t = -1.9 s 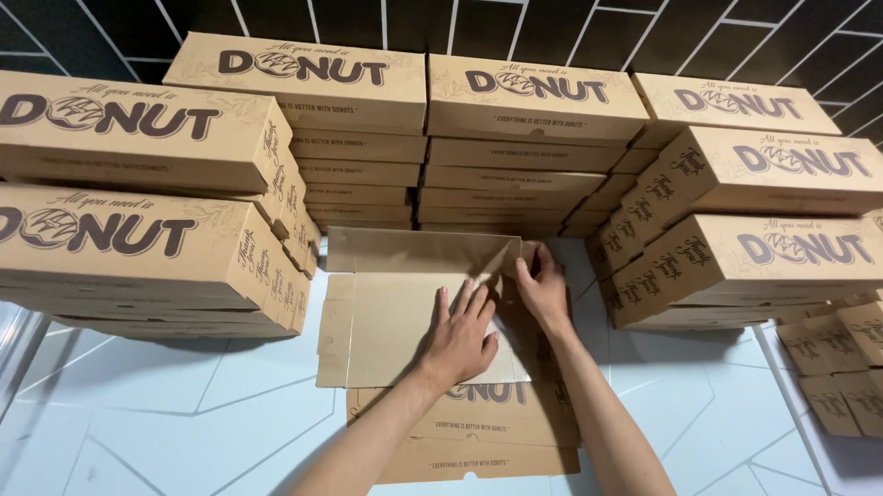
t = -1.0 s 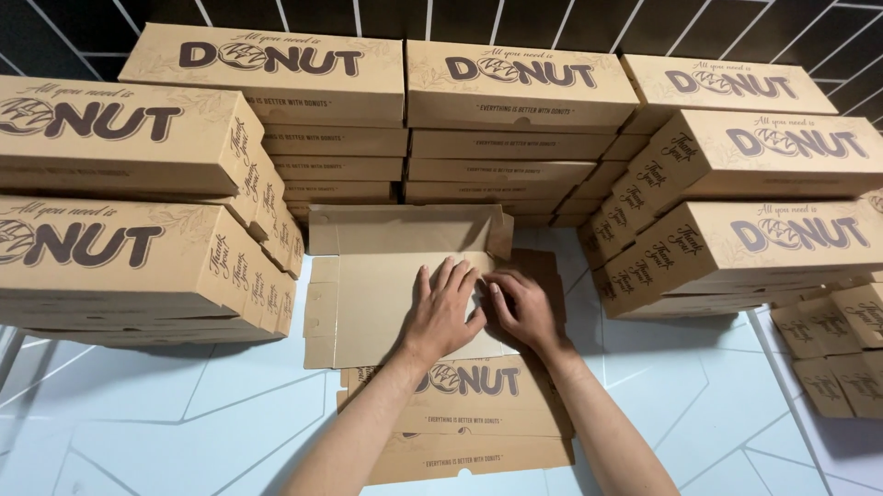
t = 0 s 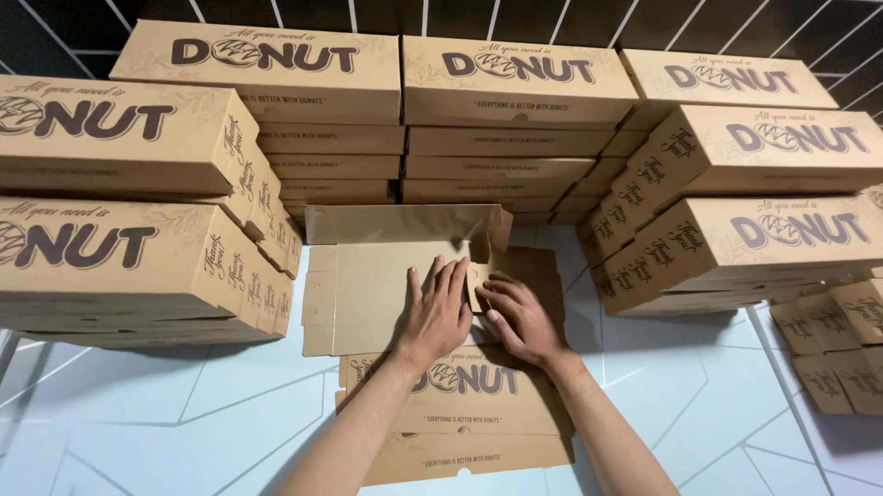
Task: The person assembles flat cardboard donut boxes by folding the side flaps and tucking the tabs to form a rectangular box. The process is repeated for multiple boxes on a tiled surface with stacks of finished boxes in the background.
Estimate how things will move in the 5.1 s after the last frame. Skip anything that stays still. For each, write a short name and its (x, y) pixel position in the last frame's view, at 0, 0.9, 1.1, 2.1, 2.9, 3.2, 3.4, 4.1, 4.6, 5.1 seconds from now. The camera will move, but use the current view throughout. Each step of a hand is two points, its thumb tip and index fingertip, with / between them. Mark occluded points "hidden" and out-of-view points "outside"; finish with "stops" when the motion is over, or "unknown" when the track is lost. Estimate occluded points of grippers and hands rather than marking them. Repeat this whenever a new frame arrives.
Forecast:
left hand: (463, 308)/(470, 262) (471, 307)/(469, 285) (472, 307)/(469, 286) (476, 325)/(467, 306) (472, 304)/(460, 289) (468, 305)/(461, 286) (470, 306)/(461, 288) (475, 306)/(475, 295) stops
right hand: (492, 311)/(478, 290) (493, 303)/(478, 286) (507, 295)/(483, 283) (493, 242)/(498, 232) (512, 290)/(522, 280) (502, 303)/(503, 276) (484, 328)/(480, 305) (485, 327)/(483, 313) (486, 325)/(485, 306) (486, 327)/(485, 318)

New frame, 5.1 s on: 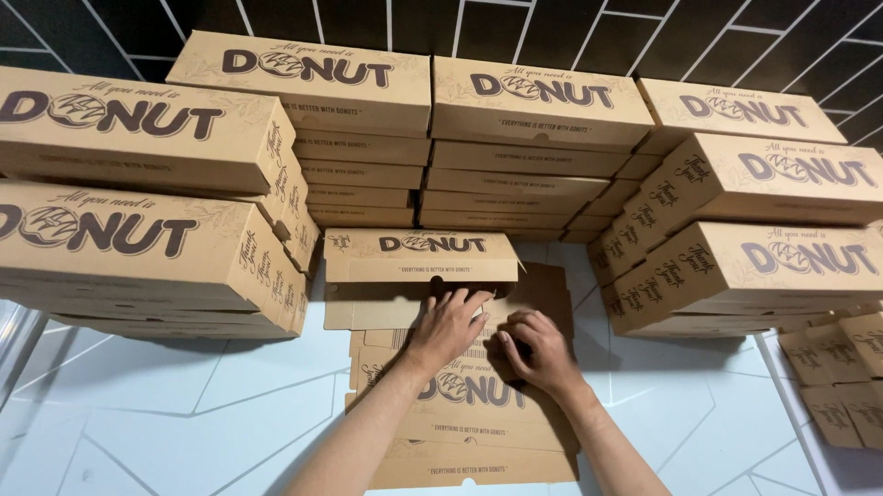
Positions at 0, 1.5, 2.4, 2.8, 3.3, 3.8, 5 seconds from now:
unfolded cardboard donut box: (421, 280) (422, 281) (430, 272) (436, 278) (484, 335) (477, 356) (475, 342)
left hand: (486, 314)/(488, 299) (497, 319)/(492, 295) (367, 249)/(328, 219) (360, 242)/(343, 231) (398, 267)/(391, 247) (400, 278)/(376, 262) (401, 278)/(412, 260)
right hand: (499, 336)/(498, 327) (499, 299)/(523, 281) (512, 243)/(538, 232) (526, 238)/(527, 231) (587, 268)/(582, 283) (511, 329)/(516, 291) (430, 288)/(422, 251)

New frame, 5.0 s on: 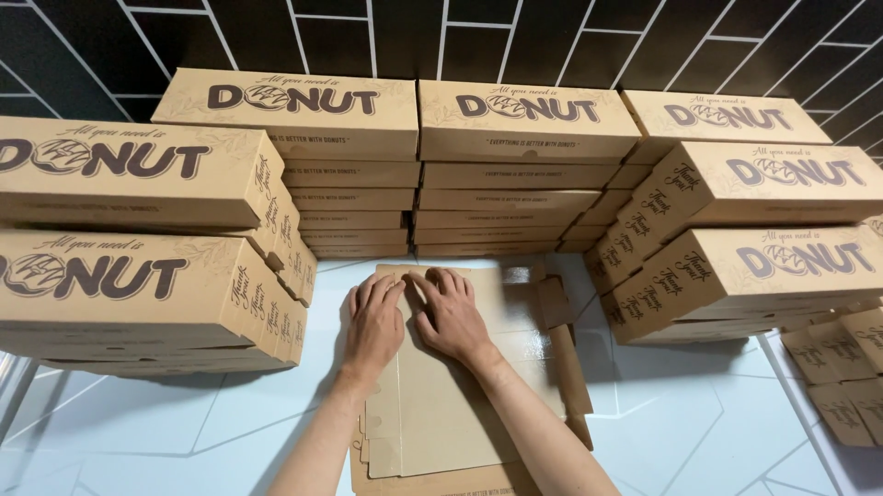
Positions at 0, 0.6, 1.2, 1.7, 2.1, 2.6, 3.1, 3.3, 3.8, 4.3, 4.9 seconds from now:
unfolded cardboard donut box: (469, 365) (467, 365) (463, 361) (468, 365) (467, 361) (470, 357) (472, 357) (473, 357) (479, 348) (475, 313) (477, 310)
left hand: (391, 305)/(402, 286) (389, 305)/(399, 287) (381, 300)/(375, 290) (405, 319)/(400, 284) (416, 327)/(411, 296) (408, 340)/(407, 294) (407, 317)/(404, 310) (406, 285)/(391, 281) (399, 281)/(399, 260) (382, 295)/(365, 277) (416, 329)/(408, 300)
right hand: (421, 314)/(411, 276) (412, 305)/(412, 278) (426, 300)/(432, 264) (451, 286)/(459, 270) (434, 312)/(432, 279) (417, 326)/(415, 309) (427, 317)/(429, 312) (431, 315)/(434, 314) (433, 388)/(418, 347) (422, 348)/(417, 313) (419, 354)/(415, 317)

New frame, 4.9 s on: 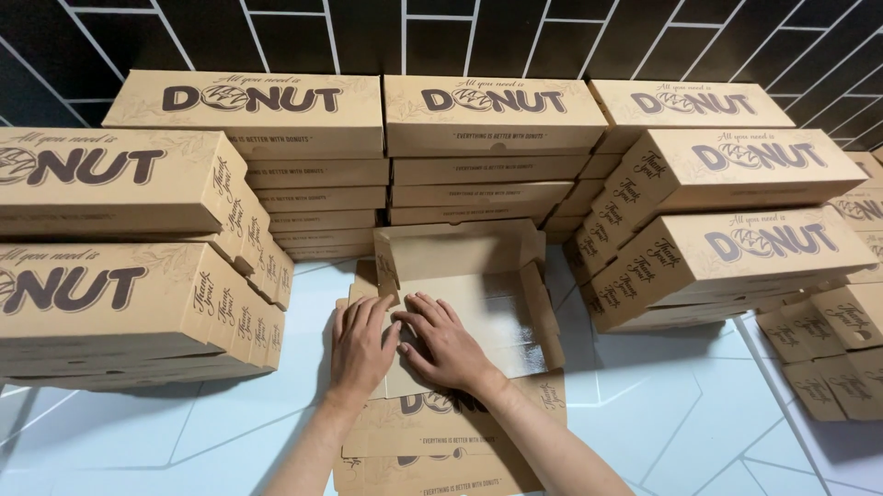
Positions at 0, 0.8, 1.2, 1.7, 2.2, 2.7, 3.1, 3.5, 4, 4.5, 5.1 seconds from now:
unfolded cardboard donut box: (458, 306) (457, 309) (456, 308) (454, 307) (454, 308) (457, 303) (460, 302) (459, 314) (448, 288) stops
left hand: (398, 327)/(390, 299) (395, 325)/(391, 308) (392, 326)/(385, 299) (389, 328)/(386, 305) (386, 321)/(372, 312) (386, 305)/(370, 299) (384, 283)/(361, 267) (375, 287)/(379, 275) (354, 288)/(344, 284) (398, 327)/(387, 308) (393, 338)/(391, 306)
right hand: (401, 352)/(396, 316) (404, 334)/(396, 297) (409, 335)/(395, 304) (405, 335)/(389, 299) (413, 320)/(408, 301) (412, 333)/(412, 313) (420, 335)/(417, 312) (407, 343)/(418, 309) (404, 330)/(404, 293) (401, 334)/(404, 294) (408, 346)/(396, 302)

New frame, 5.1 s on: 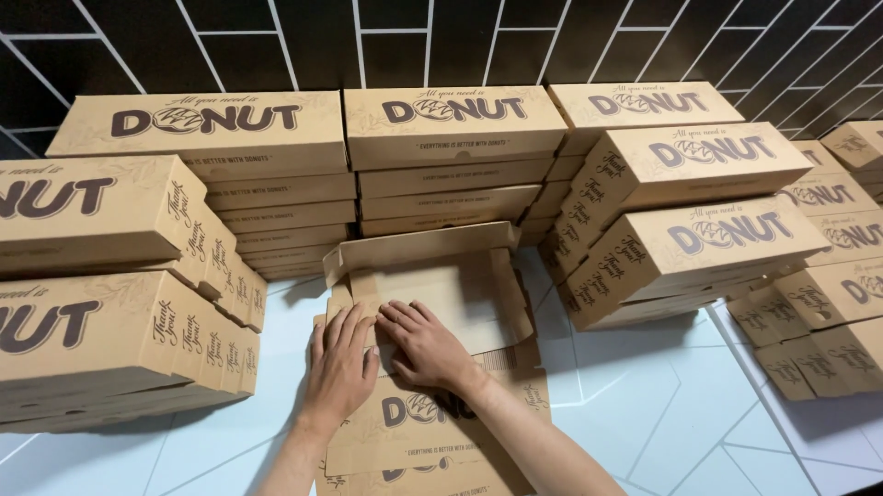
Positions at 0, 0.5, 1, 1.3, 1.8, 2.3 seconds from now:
left hand: (375, 352)/(371, 320) (375, 351)/(369, 316) (376, 355)/(370, 338) (376, 339)/(355, 322) (371, 352)/(368, 317) (384, 329)/(356, 305)
right hand: (390, 359)/(375, 315) (382, 344)/(376, 324) (391, 337)/(395, 336) (409, 341)/(394, 307) (385, 355)/(379, 339) (398, 345)/(396, 316)

